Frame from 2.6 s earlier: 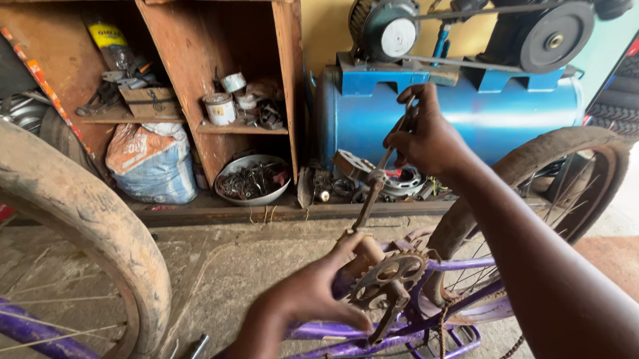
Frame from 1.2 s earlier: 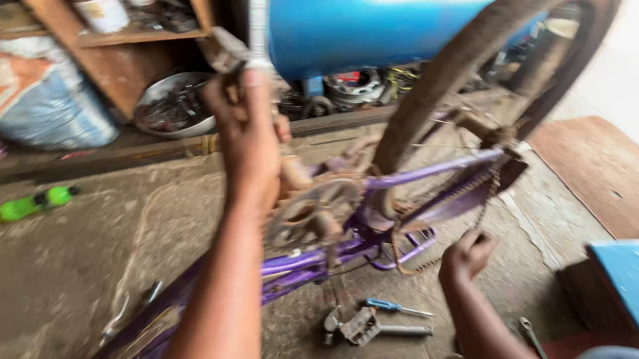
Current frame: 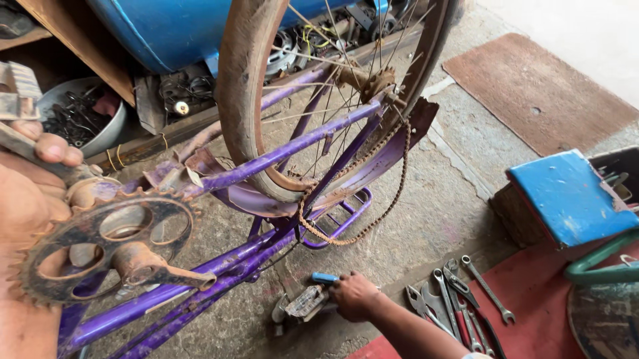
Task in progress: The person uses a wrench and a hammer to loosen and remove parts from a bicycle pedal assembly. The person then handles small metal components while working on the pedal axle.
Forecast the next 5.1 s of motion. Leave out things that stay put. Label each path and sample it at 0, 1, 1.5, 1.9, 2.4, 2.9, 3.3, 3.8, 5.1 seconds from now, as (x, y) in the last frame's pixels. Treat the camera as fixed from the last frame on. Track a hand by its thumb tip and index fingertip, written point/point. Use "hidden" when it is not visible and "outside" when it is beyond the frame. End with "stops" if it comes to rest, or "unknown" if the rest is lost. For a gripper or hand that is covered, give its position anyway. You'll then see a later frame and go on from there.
worn metal bicycle pedal: (18, 92) outside outside outside hidden hidden hidden hidden hidden
rusty crankset with chainring: (110, 247) (89, 232) (39, 246) (6, 255) outside outside outside outside outside
right hand: (338, 302)/(339, 297) (154, 3)/outside unknown

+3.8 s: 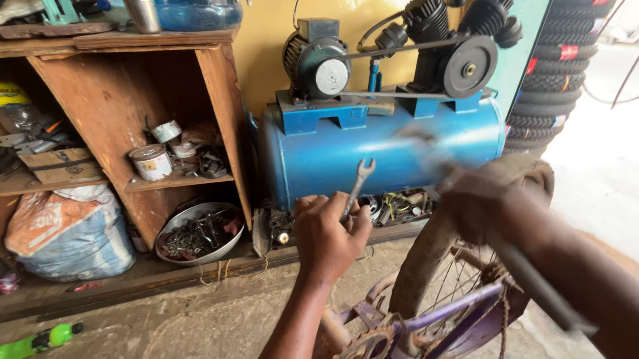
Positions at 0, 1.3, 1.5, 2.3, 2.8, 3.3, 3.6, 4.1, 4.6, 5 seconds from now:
silver open-ended wrench: (355, 191) (310, 190) (329, 189) (296, 205) (293, 213) (289, 211) (321, 201) (347, 190) (353, 194) (348, 195)
claw hammer: (479, 209) (442, 197) (501, 159) (328, 129) (253, 60) (316, 79) (419, 146) (541, 173) (519, 154) (477, 174)
rusty crankset with chainring: (367, 345) (370, 341) (363, 347) outside outside outside outside (364, 348) (372, 339) (372, 344)
left hand: (357, 204)/(348, 215) (335, 203)/(326, 220) (342, 202)/(334, 217) (303, 210)/(304, 217) (304, 219)/(303, 225) (297, 218)/(296, 225) (326, 209)/(330, 212) (354, 205)/(348, 209) stops
right hand: (459, 176)/(446, 174) (435, 189)/(415, 159) (471, 155)/(467, 102) (348, 172)/(288, 136) (313, 107)/(224, 83) (318, 145)/(256, 91) (407, 175)/(400, 132) (522, 142)/(511, 148) (499, 131)/(492, 137) (461, 159)/(449, 155)

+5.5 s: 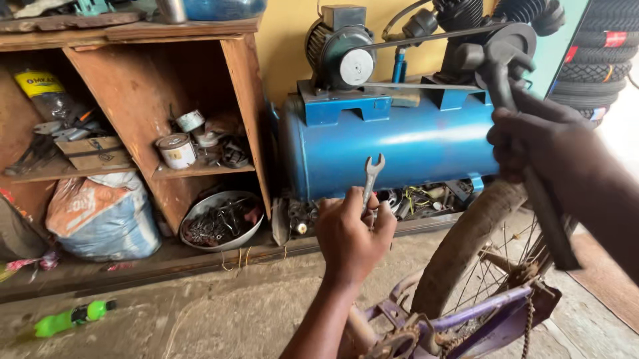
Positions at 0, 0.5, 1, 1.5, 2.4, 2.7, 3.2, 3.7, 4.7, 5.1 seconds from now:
silver open-ended wrench: (368, 187) (361, 187) (355, 189) (364, 191) (347, 203) (340, 207) (356, 203) (375, 207) (378, 213) (377, 213)
claw hammer: (519, 145) (513, 159) (460, 169) (499, 138) (453, 168) (442, 171) (514, 186) hidden hidden hidden
worn metal bicycle pedal: hidden hidden hidden hidden hidden hidden (350, 240) (445, 258) (358, 269) (288, 265)
rusty crankset with chainring: (391, 346) (384, 342) (385, 341) (389, 341) (397, 340) (387, 346) outside outside outside (375, 358)
left hand: (382, 202)/(375, 205) (372, 199)/(366, 209) (372, 200)/(365, 210) (372, 202)/(369, 215) (372, 208)/(364, 219) (369, 216)/(362, 225) (373, 225)/(374, 229) (381, 247)/(390, 233) (345, 255)/(338, 247) (348, 272)/(354, 280)
right hand: (476, 135)/(469, 110) (489, 135)/(481, 126) (473, 175)/(459, 148) (476, 140)/(463, 122) (452, 179)/(434, 145) (440, 190)/(415, 152) (484, 184)/(488, 161) (582, 304)/(587, 286) (379, 147)/(361, 166) (289, 284)/(296, 286)

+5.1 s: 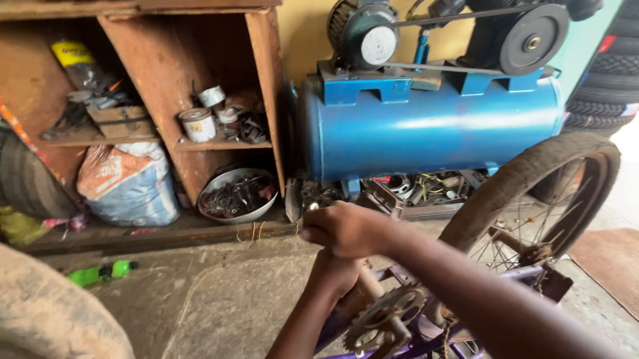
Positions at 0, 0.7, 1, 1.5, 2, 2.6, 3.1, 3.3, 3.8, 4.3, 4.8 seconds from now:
silver open-ended wrench: (399, 177) (398, 178) (387, 181) (369, 165) (384, 176) (399, 186) (385, 178) (383, 176) (377, 171) (404, 189) (366, 180)
left hand: (366, 238)/(371, 247) (348, 226)/(365, 242) (347, 227)/(362, 241) (353, 227)/(366, 233) (368, 237)/(369, 235) (361, 227)/(367, 243) (361, 228)/(368, 246) (367, 232)/(367, 242) (366, 229)/(369, 246) stops
right hand: (312, 238)/(319, 241) (450, 121)/(447, 124) (434, 137)/(430, 137) (374, 145)/(373, 145) (308, 202)/(301, 191) (416, 167)/(414, 163) (391, 153)/(410, 127) (362, 201)/(362, 196) (393, 131)/(403, 121) (425, 166)/(423, 165) (355, 152)/(361, 127)

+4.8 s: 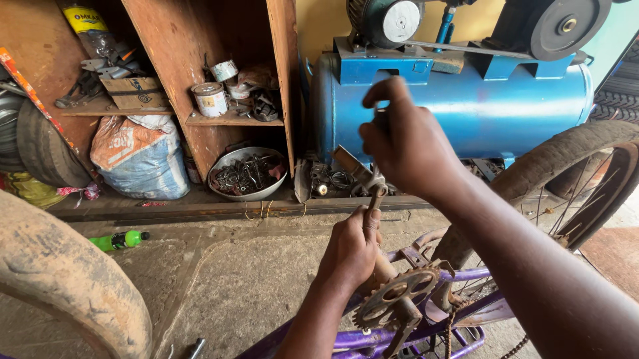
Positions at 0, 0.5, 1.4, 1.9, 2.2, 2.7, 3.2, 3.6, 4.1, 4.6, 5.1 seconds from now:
silver open-ended wrench: (379, 160) hidden hidden hidden (395, 136) (411, 164) (397, 175) (397, 174) (402, 165) (409, 154) (420, 171)
rusty crankset with chainring: (396, 296) (395, 294) (382, 302) (379, 305) (392, 302) stops
left hand: (376, 210)/(376, 230) (371, 210)/(374, 227) (374, 216)/(375, 223) (377, 216)/(378, 231) (375, 214)/(376, 235) (373, 210)/(377, 229) (367, 207)/(378, 229) (363, 203)/(376, 228) (382, 207)/(379, 229) stops
right hand: (369, 129)/(377, 102) (316, 156)/(309, 150) (274, 187)/(289, 187) (267, 221)/(288, 220) (432, 53)/(422, 83) (473, 133)/(456, 139) (442, 155)/(423, 152) (449, 142)/(433, 149) (318, 161)/(328, 165) (445, 93)/(439, 110) (473, 145)/(460, 149)

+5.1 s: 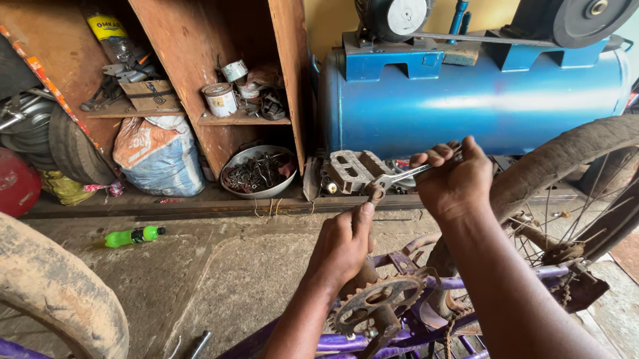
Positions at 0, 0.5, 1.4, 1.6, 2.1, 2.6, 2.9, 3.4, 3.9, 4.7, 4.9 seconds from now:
silver open-ended wrench: (414, 170) (415, 171) (369, 157) (375, 154) (389, 146) (417, 167) (409, 168) (401, 171) (405, 171) (410, 172) (397, 167)
left hand: (369, 204)/(370, 236) (366, 204)/(370, 237) (366, 201)/(367, 230) (372, 207)/(366, 231) (373, 204)/(369, 240) (370, 199)/(372, 230) (369, 200)/(371, 231) (368, 201)/(369, 234) (373, 210)/(367, 208) (369, 203)/(368, 229) (370, 200)/(369, 231)
right hand: (473, 142)/(456, 146) (469, 140)/(453, 146) (362, 80)/(361, 100) (287, 168)/(289, 171) (425, 78)/(418, 99) (470, 132)/(461, 138) (465, 134)/(454, 140) (468, 126)/(449, 140) (286, 182)/(287, 186) (460, 144)/(447, 150) (451, 110)/(439, 126)

